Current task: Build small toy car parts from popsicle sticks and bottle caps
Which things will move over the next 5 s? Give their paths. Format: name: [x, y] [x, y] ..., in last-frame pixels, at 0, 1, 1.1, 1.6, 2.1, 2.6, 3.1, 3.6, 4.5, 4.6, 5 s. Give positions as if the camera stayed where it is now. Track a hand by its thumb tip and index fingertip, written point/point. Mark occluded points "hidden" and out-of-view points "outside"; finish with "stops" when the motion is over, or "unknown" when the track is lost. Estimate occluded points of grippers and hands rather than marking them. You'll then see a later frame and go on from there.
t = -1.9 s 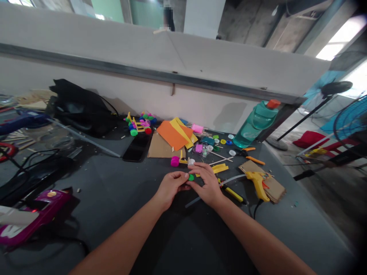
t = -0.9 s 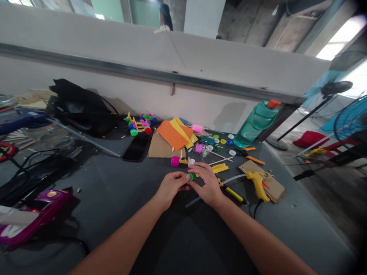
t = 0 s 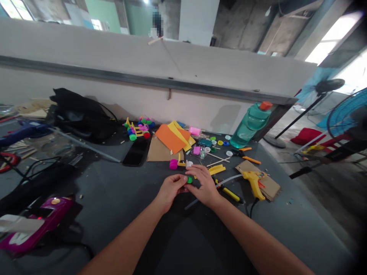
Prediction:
small green bottle cap: [190, 180] [189, 180] [189, 180] [190, 179] [196, 177] [204, 146] [207, 150] [207, 152] stops
left hand: [188, 177]/[189, 181] [188, 176]/[188, 182] [188, 176]/[189, 181] [188, 177]/[189, 181] [195, 174]/[196, 176] [205, 142]/[205, 148] [205, 147]/[206, 153] [208, 150]/[206, 153] stops
right hand: [187, 184]/[186, 175] [186, 184]/[186, 176] [187, 183]/[187, 177] [186, 183]/[188, 176] [190, 179]/[189, 172] [202, 152]/[200, 142] [202, 153]/[199, 144] [200, 156]/[200, 144] stops

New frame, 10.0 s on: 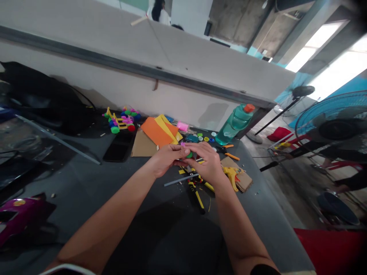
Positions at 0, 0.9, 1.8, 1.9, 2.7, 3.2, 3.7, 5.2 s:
small green bottle cap: [190, 155] [191, 155] [186, 162] [183, 166] [182, 172] stops
left hand: [190, 151]/[191, 154] [191, 151]/[191, 154] [184, 162]/[185, 163] [183, 165]/[183, 167] [180, 169]/[181, 173] [178, 170]/[179, 171] [177, 170]/[178, 170] [178, 170]/[181, 171]
right hand: [185, 159]/[183, 150] [185, 158]/[185, 150] [181, 167]/[178, 159] [180, 173]/[176, 161] [180, 177]/[177, 168] [180, 176]/[176, 167] [180, 175]/[177, 167] [179, 177]/[179, 172]

